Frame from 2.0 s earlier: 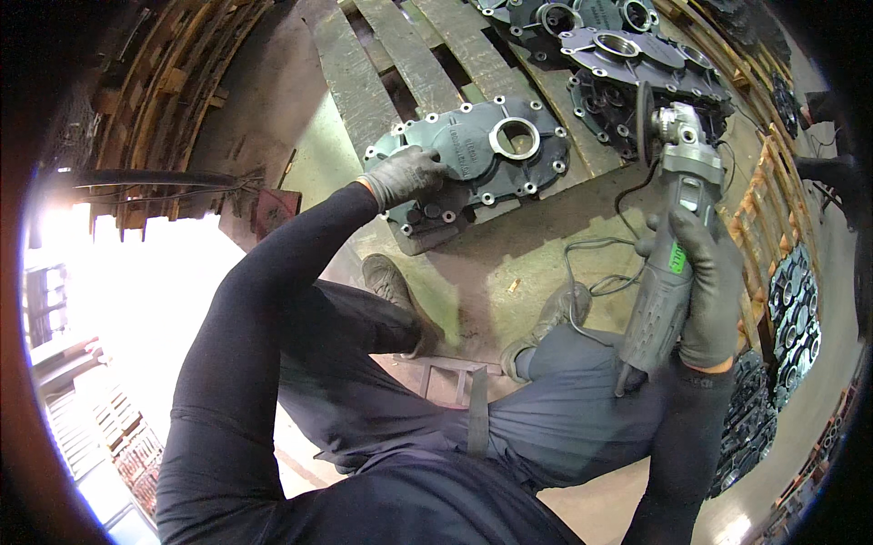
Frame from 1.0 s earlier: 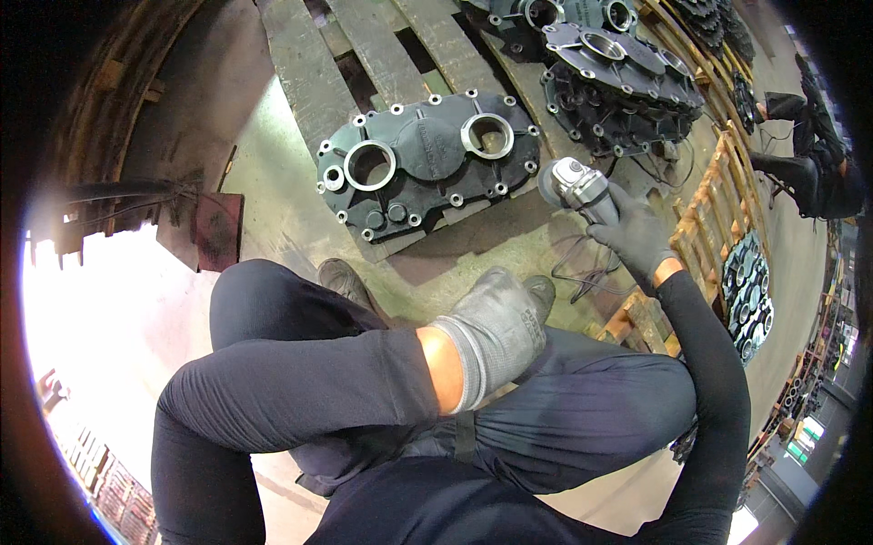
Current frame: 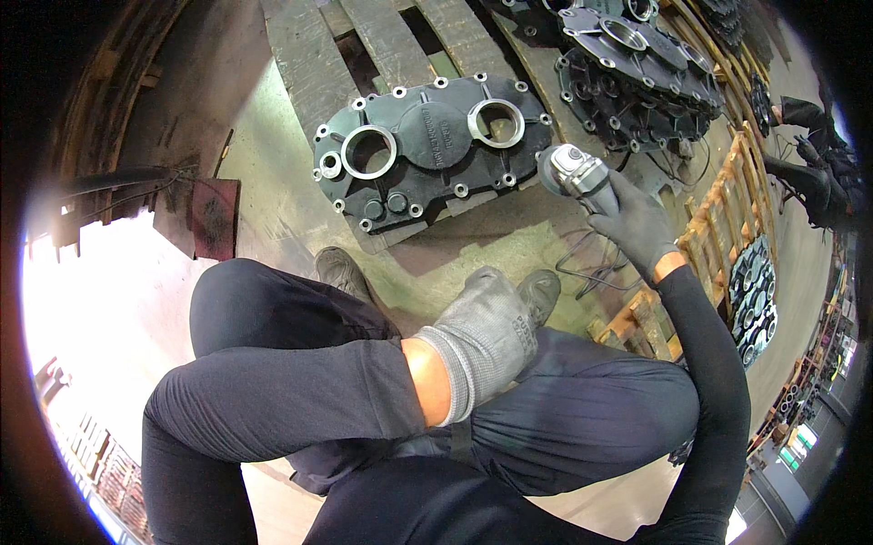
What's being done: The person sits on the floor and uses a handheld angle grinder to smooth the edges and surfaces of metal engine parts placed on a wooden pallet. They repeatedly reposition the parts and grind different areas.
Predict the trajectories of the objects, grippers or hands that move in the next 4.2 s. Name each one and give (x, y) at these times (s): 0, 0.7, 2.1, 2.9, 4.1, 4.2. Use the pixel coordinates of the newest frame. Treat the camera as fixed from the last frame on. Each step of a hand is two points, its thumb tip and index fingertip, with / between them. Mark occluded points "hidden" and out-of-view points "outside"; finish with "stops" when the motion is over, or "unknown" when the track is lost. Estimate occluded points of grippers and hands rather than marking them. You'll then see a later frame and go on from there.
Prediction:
gray angle grinder: (599, 196) (602, 198) (605, 199) (605, 196) (567, 223) (568, 226)
left hand: (493, 354)/(490, 343) (486, 361)/(484, 351) (493, 352)/(490, 342) (488, 346)/(482, 341) (499, 371)/(509, 352) (496, 371)/(506, 352)
right hand: (598, 218)/(607, 178) (597, 221)/(608, 179) (604, 223)/(616, 179) (604, 221)/(612, 177) (561, 248)/(580, 205) (563, 250)/(579, 207)

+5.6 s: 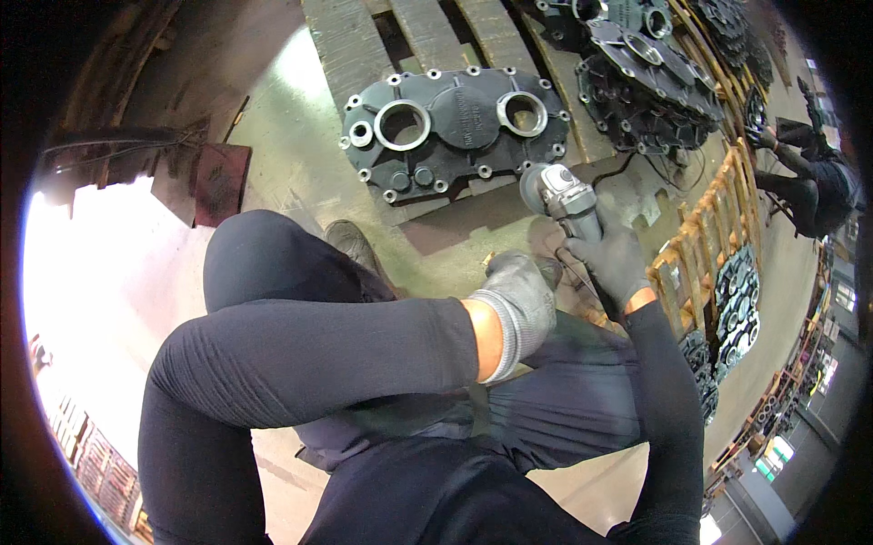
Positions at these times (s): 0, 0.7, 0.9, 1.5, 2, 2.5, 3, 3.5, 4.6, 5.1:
gray angle grinder: (582, 222) (541, 215) (543, 222) (512, 239) (503, 237) (498, 232) (503, 239) (504, 242) (489, 250) (449, 252)
right hand: (571, 243)/(587, 202) (531, 235)/(545, 192) (535, 241)/(550, 197) (503, 269)/(519, 213) (506, 258)/(509, 207) (502, 256)/(506, 203) (522, 240)/(506, 213) (511, 253)/(507, 219) (499, 270)/(493, 227) (452, 277)/(454, 220)

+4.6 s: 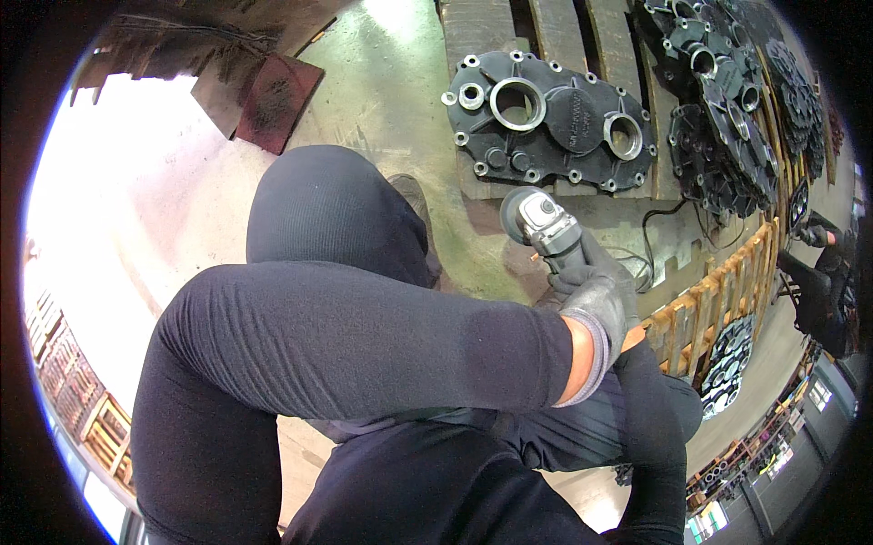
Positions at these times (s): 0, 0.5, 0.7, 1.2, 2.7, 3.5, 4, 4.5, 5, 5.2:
gray angle grinder: (565, 255) (530, 245) (526, 239) (517, 237) (498, 253) (500, 249) (501, 243) (487, 251) (490, 248) (495, 241)
left hand: (575, 338)/(576, 331) (572, 347)/(571, 338) (572, 350)/(571, 341) (568, 343)/(567, 333) (549, 336)/(547, 330) (541, 326)/(533, 323) (532, 330)/(533, 325) (532, 339)/(537, 324) (539, 329)/(539, 323) (543, 326)/(540, 320)
right hand: (566, 276)/(571, 234) (522, 269)/(536, 214) (518, 263)/(534, 209) (508, 260)/(521, 208) (481, 273)/(505, 221) stops

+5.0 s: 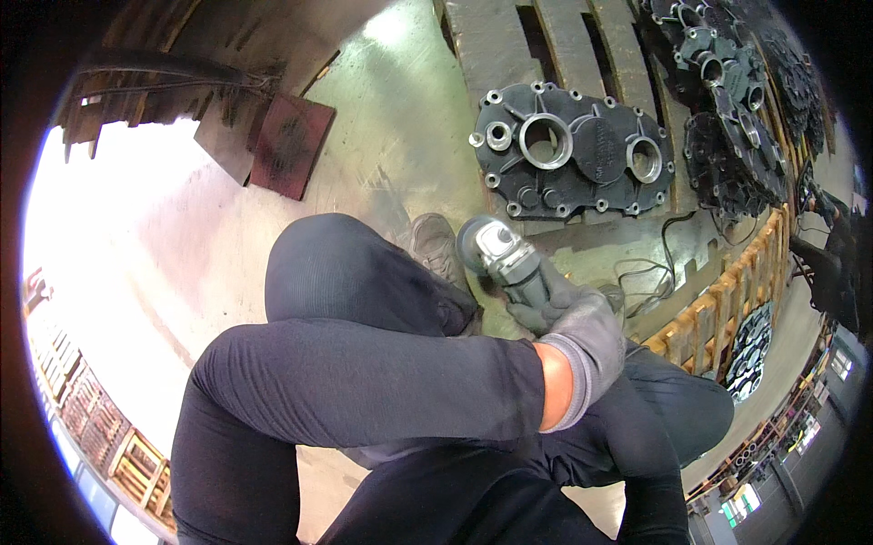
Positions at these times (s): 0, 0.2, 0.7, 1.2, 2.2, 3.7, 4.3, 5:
gray angle grinder: (527, 289) (532, 284) (520, 244) (512, 247) (786, 335) (775, 334) (782, 325) (774, 325)
left hand: (579, 360)/(578, 354) (583, 359)/(579, 353) (601, 357)/(600, 350) (589, 347)/(584, 342) (524, 215)/(549, 190) (536, 246)/(555, 212) (622, 210)/(637, 185) (577, 181)/(587, 131)

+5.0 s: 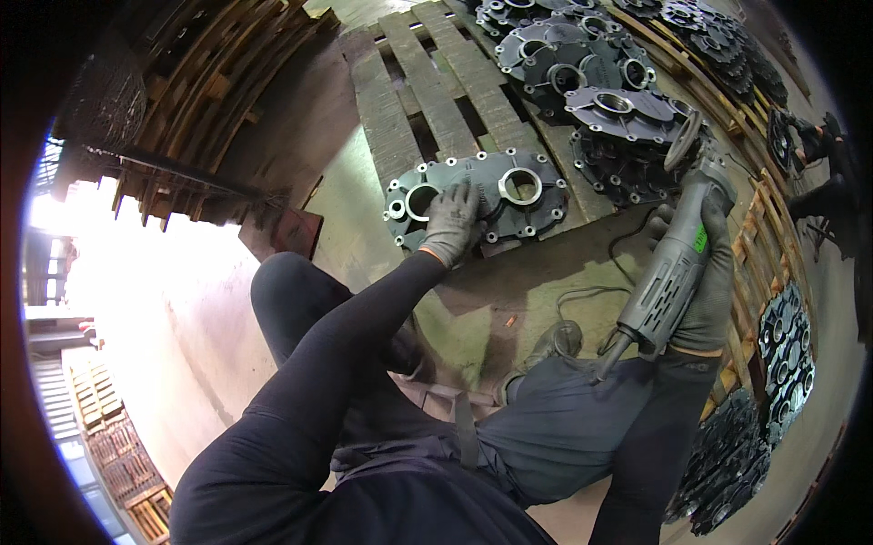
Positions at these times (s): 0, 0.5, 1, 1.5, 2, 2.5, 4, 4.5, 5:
gray angle grinder: (682, 252) (676, 248) (664, 245) (652, 240) (641, 239) (634, 241) (617, 240) (598, 243) (578, 238)
dark metal gearbox cover: (476, 198) (474, 199) (470, 206) (472, 238) (466, 237) (437, 189) (447, 179) (454, 199) (457, 197)
left hand: (482, 230)/(474, 187) (463, 260)/(453, 201) (445, 252)/(450, 226) (445, 292)/(451, 259) (436, 310)/(443, 255) (383, 212)/(398, 190) (479, 218)/(459, 196) (477, 239)/(466, 216) (490, 319)/(479, 295)
right hand: (713, 205)/(682, 201) (704, 204)/(677, 200) (685, 203)/(664, 200) (676, 193)/(656, 188) (662, 192)/(639, 191) (648, 205)/(628, 210) (621, 210)/(605, 218) (598, 205)/(591, 209) (562, 204)/(567, 209)

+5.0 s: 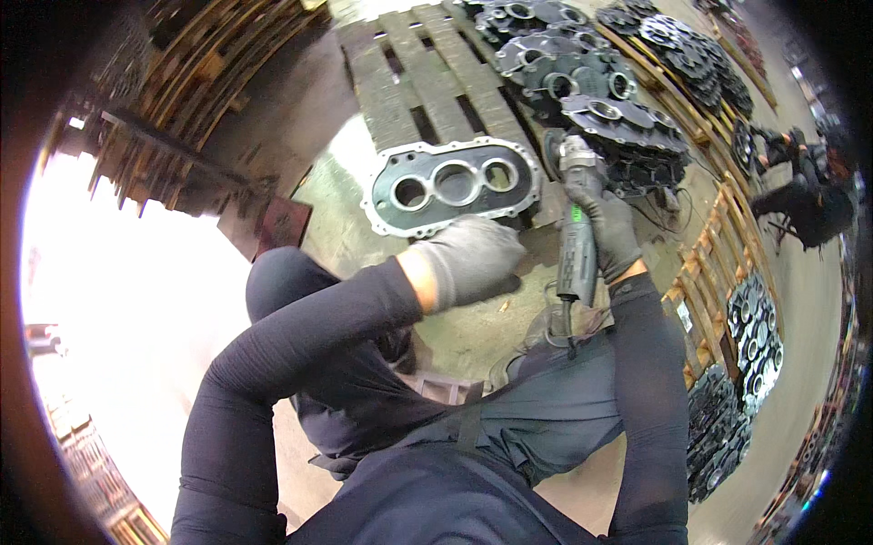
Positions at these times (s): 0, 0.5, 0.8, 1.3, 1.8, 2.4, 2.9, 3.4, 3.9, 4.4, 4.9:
gray angle grinder: (581, 218) (550, 221) (541, 206) (527, 191) (497, 184) (468, 192) (448, 190) (429, 200) (459, 204) (466, 206) (481, 206)
left hand: (511, 290)/(497, 270) (510, 345)/(512, 331) (527, 375)/(531, 355) (528, 359)/(522, 344) (529, 354)/(527, 336) (535, 348)/(533, 331) (531, 336)/(532, 313) (535, 344)/(537, 319) (523, 344)/(520, 327) (531, 342)/(527, 325) (533, 343)/(528, 327)
right hand: (570, 188)/(570, 194) (529, 214)/(544, 215) (520, 197)/(537, 197) (502, 186)/(518, 179) (475, 184)/(490, 177) (450, 197)/(464, 185) (429, 198)/(442, 180) (434, 216)/(433, 184) (469, 222)/(453, 184) (479, 225)/(458, 180) (496, 222)/(473, 178)

